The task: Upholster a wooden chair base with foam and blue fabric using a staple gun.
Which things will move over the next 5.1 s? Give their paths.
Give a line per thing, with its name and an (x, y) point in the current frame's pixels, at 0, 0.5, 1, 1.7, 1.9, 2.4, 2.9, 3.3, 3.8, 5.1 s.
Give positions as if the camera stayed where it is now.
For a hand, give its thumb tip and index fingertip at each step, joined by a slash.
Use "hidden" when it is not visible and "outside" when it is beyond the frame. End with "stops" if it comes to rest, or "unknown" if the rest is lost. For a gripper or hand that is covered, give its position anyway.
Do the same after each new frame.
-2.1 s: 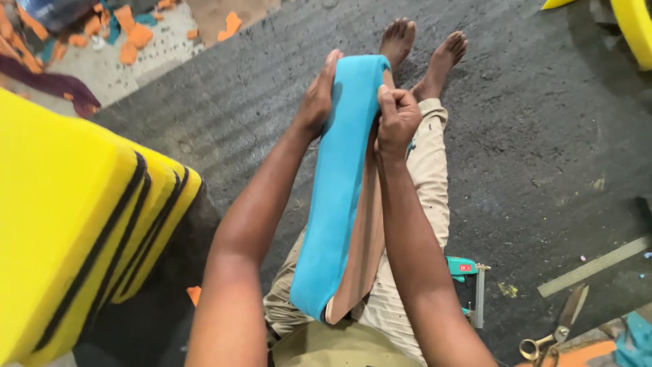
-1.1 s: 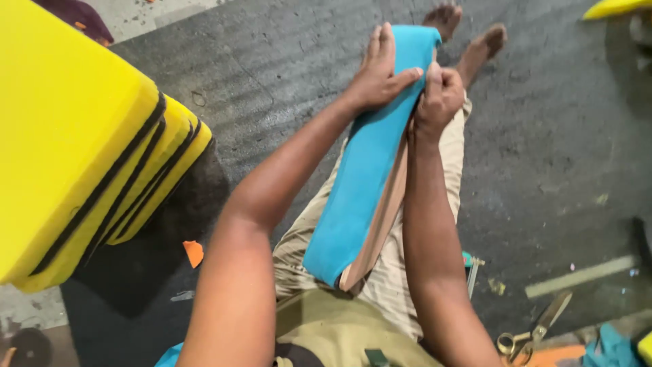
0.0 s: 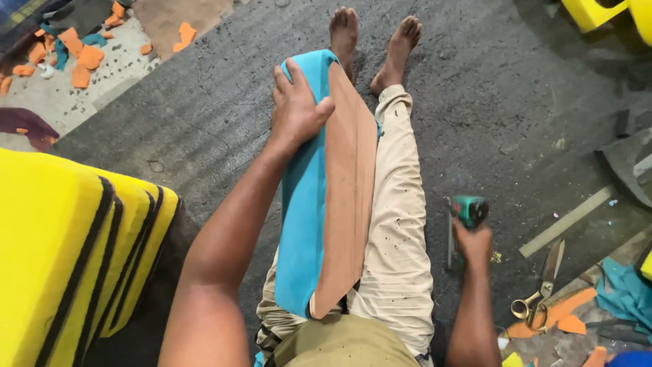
blue upholstered wooden seat base: (326, 189) (317, 197) (324, 192) (314, 174) (313, 170) (316, 173) (316, 174) (318, 176) (322, 173) (314, 172)
teal pneumatic staple gun: (467, 224) (370, 103) (467, 164) (438, 223) (438, 223) (438, 223) (438, 223) (438, 223) (453, 218) (419, 142)
left hand: (328, 103)/(283, 58) (321, 108)/(279, 63) (331, 104)/(283, 69) (274, 118)/(279, 87) (276, 121)/(277, 88) (292, 121)/(285, 89) (298, 123)/(285, 89) (325, 121)/(280, 85) (326, 128)/(278, 87) (325, 130)/(276, 88)
right hand: (454, 220)/(460, 221) (358, 124)/(359, 101) (451, 166)/(462, 157) (322, 116)/(329, 127) (326, 119)/(334, 125) (331, 120)/(335, 128) (332, 109)/(343, 104) (334, 116)/(334, 126) (441, 213)/(465, 208) (410, 153)/(426, 142)

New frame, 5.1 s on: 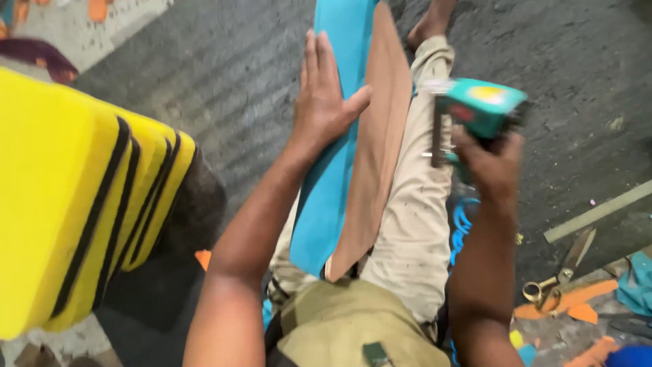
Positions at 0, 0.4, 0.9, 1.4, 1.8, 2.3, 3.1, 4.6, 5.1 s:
blue upholstered wooden seat base: (349, 138) (359, 148) (371, 111) (419, 111) (435, 108) (449, 113) (442, 101) (424, 100) (416, 96)
teal pneumatic staple gun: (477, 117) (491, 238) (475, 259) stops
left hand: (368, 90)/(318, 33) (291, 256)/(303, 198) (334, 109)/(345, 76) (335, 200)/(376, 114) (390, 228)/(411, 133) (434, 197)/(469, 159) (416, 208)/(440, 199) (443, 224)/(445, 215) (404, 187)/(417, 188)
right hand: (460, 128)/(481, 117) (472, 228)/(500, 223) (379, 185)/(397, 177) (412, 205)/(431, 210) (418, 228)/(443, 223) (445, 211)/(455, 211) (405, 214)/(430, 203) (423, 228)/(417, 225) (402, 215)/(404, 216)

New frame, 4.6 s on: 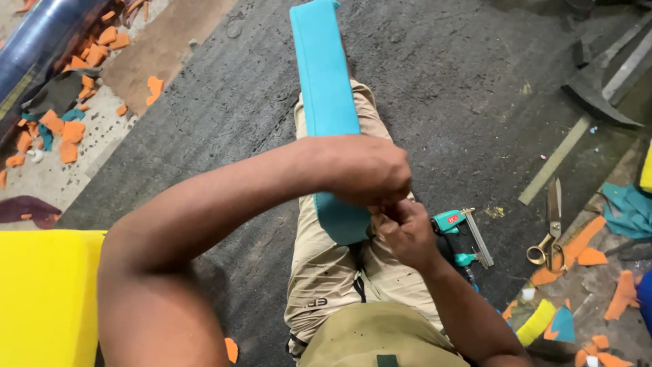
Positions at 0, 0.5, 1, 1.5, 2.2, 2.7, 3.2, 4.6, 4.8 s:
blue upholstered wooden seat base: (331, 117) (323, 117) (331, 120) (331, 122) (312, 124) (304, 126) (298, 132) (289, 130) (288, 131)
left hand: (386, 204)/(385, 197) (341, 185)/(350, 182) (351, 214)/(373, 203) (356, 215)/(370, 198) (339, 183)/(354, 168) (255, 170)/(265, 112) (245, 177)/(267, 123) (274, 188)/(257, 146) (273, 199)/(262, 155)
right hand: (379, 216)/(375, 217) (360, 214)/(363, 215) (362, 220)/(374, 215) (358, 217)/(364, 211) (329, 217)/(338, 215) (334, 192)/(330, 164) (322, 182)/(321, 185) (341, 184)/(347, 202) (340, 195)/(342, 210)

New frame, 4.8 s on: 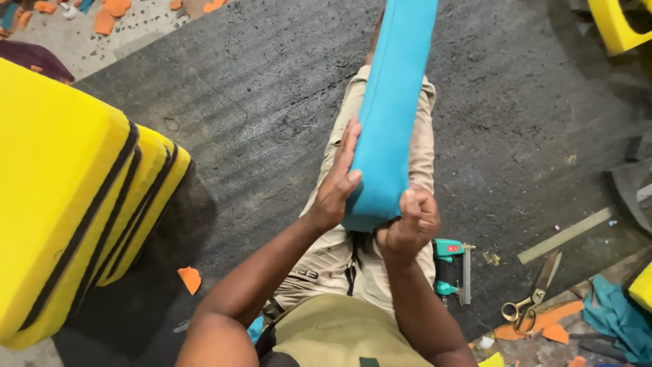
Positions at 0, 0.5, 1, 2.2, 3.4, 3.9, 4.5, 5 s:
blue upholstered wooden seat base: (392, 112) (365, 110) (358, 115) (362, 106) (440, 158) (382, 198) (377, 201) (388, 207)
teal pneumatic staple gun: (451, 268) (451, 268) (465, 263) (413, 187) (463, 267) stops
left hand: (355, 174)/(355, 125) (356, 180)/(315, 120) (331, 168)/(298, 120) (344, 172)/(314, 118) (367, 186)/(327, 168) (315, 141)/(319, 131) (282, 145)/(291, 162) (290, 169)/(294, 173)
right hand: (411, 194)/(405, 209) (364, 191)/(362, 202) (455, 265)/(466, 263) (397, 206)/(403, 184) (504, 223)/(483, 209) (412, 340)/(395, 300) (486, 213)/(465, 209) (485, 221)/(470, 212)

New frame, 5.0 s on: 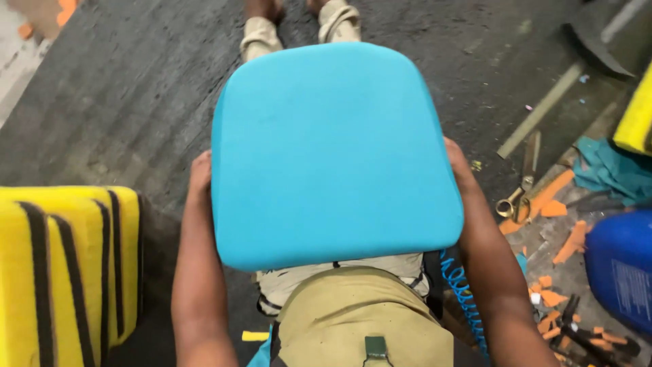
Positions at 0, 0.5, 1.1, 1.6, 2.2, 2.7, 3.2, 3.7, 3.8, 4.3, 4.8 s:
blue upholstered wooden seat base: (334, 156) (345, 135) (318, 153) (328, 139) (304, 123) (301, 125) (307, 103) (321, 75) (294, 7) (229, 63) (329, 115)
left hand: (220, 152)/(227, 153) (227, 124)/(225, 136) (213, 134)/(221, 138) (201, 149)/(224, 143) (201, 152)/(211, 148) (272, 179)/(232, 139) (214, 159)/(224, 155) (205, 120)/(198, 97) (168, 121)/(134, 60) (149, 3)/outside (315, 140)/(300, 82)
right hand: (431, 140)/(415, 133) (413, 119)/(412, 120) (410, 122)/(405, 124) (421, 99)/(395, 98) (415, 87)/(392, 96) (395, 154)/(408, 120) (419, 110)/(410, 92) (420, 69)/(434, 44) (433, 61)/(440, 37) (345, 57)/(341, 37) (358, 110)/(332, 92)

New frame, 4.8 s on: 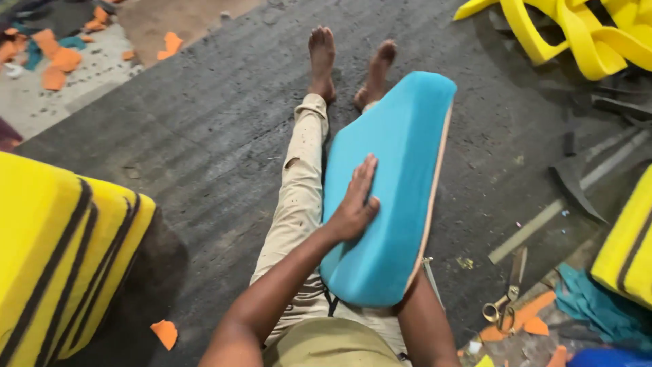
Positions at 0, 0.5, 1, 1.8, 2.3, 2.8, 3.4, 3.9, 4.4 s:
blue upholstered wooden seat base: (387, 189) (390, 187) (385, 186) (344, 175) (337, 161) (346, 168) (358, 162) (355, 157) (359, 154)
teal pneumatic staple gun: (430, 277) (430, 277) (430, 277) (430, 277) (430, 277) (451, 269) (465, 189) (394, 154) (459, 209)
left hand: (378, 200)/(372, 161) (390, 215)/(385, 169) (391, 217)/(383, 166) (336, 166)/(311, 127) (340, 163)/(296, 121) (333, 166)/(293, 128) (351, 165)/(310, 122) (348, 163)/(310, 118) (385, 163)/(329, 109)
right hand: (410, 190)/(389, 176) (420, 183)/(430, 191) (419, 179)/(412, 181) (377, 163)/(378, 176) (352, 160)/(349, 170) (448, 258)/(459, 252) (447, 210)/(450, 196) (388, 183)/(383, 164) (448, 222)/(462, 219)

